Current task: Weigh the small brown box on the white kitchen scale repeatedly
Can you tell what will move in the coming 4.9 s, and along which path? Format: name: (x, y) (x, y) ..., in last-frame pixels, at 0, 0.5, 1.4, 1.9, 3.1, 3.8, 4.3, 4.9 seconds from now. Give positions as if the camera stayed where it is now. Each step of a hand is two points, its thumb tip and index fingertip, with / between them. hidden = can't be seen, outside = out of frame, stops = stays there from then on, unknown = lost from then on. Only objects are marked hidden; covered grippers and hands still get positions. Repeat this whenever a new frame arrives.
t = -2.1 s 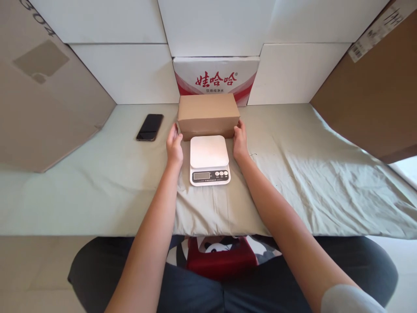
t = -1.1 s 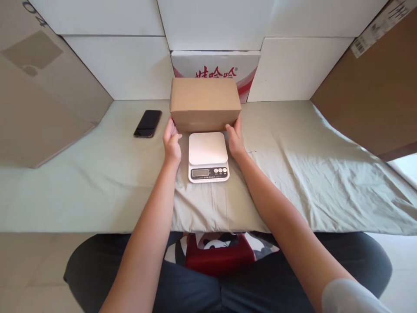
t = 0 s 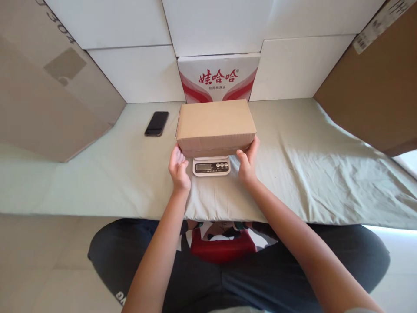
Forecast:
small brown cardboard box: (216, 129) (214, 129) (213, 128) (213, 128) (216, 108) (207, 110) (209, 110) (211, 110)
left hand: (186, 160)/(179, 140) (185, 159)/(178, 141) (181, 155)/(175, 140) (180, 153)/(175, 139) (186, 135)/(183, 116) (180, 123)/(183, 114) (183, 124)/(182, 116) (188, 122)/(189, 116)
right hand: (237, 151)/(246, 131) (237, 150)/(245, 133) (257, 140)/(265, 123) (253, 140)/(259, 126) (244, 127)/(246, 115) (228, 121)/(230, 114) (234, 119)/(238, 112) (236, 119)/(237, 113)

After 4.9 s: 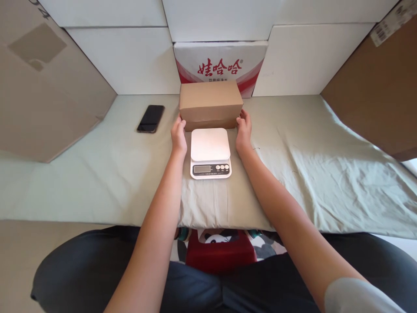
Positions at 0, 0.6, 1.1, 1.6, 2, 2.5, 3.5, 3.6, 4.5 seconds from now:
small brown cardboard box: (211, 105) (211, 105) (215, 93) (217, 125) stops
left hand: (185, 118)/(187, 111) (186, 117)/(188, 109) (181, 116)/(182, 102) (180, 153)/(179, 136) (179, 152)/(178, 137) (174, 153)/(174, 139) (159, 145)/(164, 132) (159, 145)/(166, 132) unknown
right hand: (238, 116)/(240, 110) (230, 117)/(231, 108) (242, 106)/(248, 97) (239, 147)/(246, 128) (238, 147)/(247, 128) (239, 146)/(248, 128) (266, 137)/(261, 132) (266, 136)/(258, 132) (254, 144)/(251, 123)

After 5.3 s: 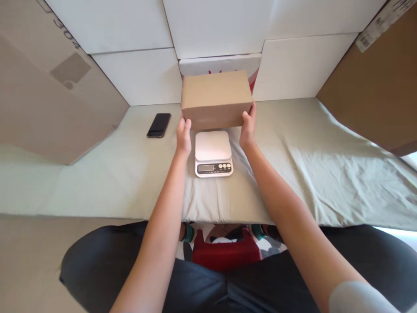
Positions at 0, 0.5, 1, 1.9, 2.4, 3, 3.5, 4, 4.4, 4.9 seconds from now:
small brown cardboard box: (216, 101) (212, 113) (212, 113) (213, 113) (213, 113) (213, 104) (215, 122) (220, 129) stops
left hand: (188, 121)/(191, 112) (183, 123)/(185, 120) (178, 123)/(182, 120) unknown
right hand: (246, 113)/(245, 98) (233, 121)/(236, 109) (234, 122)/(236, 111) (234, 121)/(234, 112) (234, 123)/(234, 112) (227, 119)/(235, 105) (237, 155)/(246, 128) (248, 150)/(252, 128) (245, 152)/(250, 131) (245, 151)/(250, 131)

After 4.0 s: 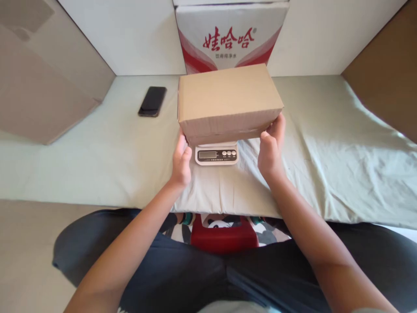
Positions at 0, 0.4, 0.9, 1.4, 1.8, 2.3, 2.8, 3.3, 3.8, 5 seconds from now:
small brown cardboard box: (228, 106) (226, 107) (225, 107) (225, 107) (225, 107) (225, 108) (225, 107) (224, 81) (215, 81) (216, 85)
left hand: (187, 148)/(187, 125) (187, 145)/(185, 121) (186, 144)/(186, 122) (184, 144)/(184, 121) (182, 144)/(181, 122) (178, 144)/(177, 121) (185, 148)/(179, 123) (156, 121)/(172, 96) (164, 97)/(178, 90) (187, 102)/(189, 100)
right hand: (262, 136)/(268, 107) (258, 137)/(265, 112) (257, 136)/(264, 112) (256, 137)/(263, 112) (266, 131)/(272, 110) (277, 127)/(274, 115) (266, 129)/(257, 115) (260, 106)/(253, 95) (240, 93)/(238, 88) unknown

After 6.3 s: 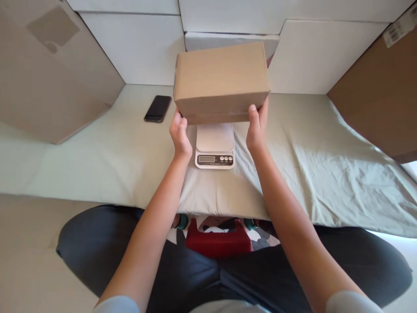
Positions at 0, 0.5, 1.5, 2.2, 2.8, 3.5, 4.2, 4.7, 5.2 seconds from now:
small brown cardboard box: (222, 85) (218, 114) (220, 117) (220, 117) (221, 117) (221, 85) (217, 98) stops
left hand: (183, 115)/(186, 102) (179, 137)/(183, 123) (181, 139)/(185, 126) (173, 138)/(172, 122) (178, 136)/(180, 123) (174, 101)/(188, 93) (183, 103)/(195, 102) (173, 103)/(181, 100) (183, 105)/(193, 102)
right hand: (252, 104)/(255, 84) (243, 137)/(250, 117) (249, 133)/(250, 120) (258, 135)/(259, 119) (259, 133)/(245, 128) (254, 102)/(247, 89) (242, 105)/(241, 105) (246, 106)/(243, 103) (240, 107)/(236, 103)

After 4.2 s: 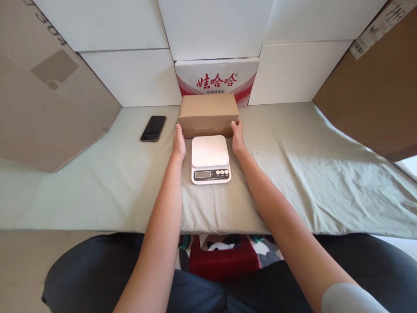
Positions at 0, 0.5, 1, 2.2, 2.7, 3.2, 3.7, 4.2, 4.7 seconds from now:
small brown cardboard box: (208, 115) (209, 115) (209, 115) (209, 115) (210, 115) (209, 115) (210, 100) (213, 133) (213, 136)
left hand: (176, 123)/(188, 119) (167, 124)/(175, 119) (176, 125)/(186, 120) stops
right hand: (233, 120)/(231, 119) (236, 120)/(234, 116) (230, 122)/(227, 118) (230, 121)/(228, 117) (230, 120)/(229, 115) (230, 120)/(229, 115) (237, 116)/(237, 102) (238, 160)/(244, 136) (239, 157)/(243, 136)

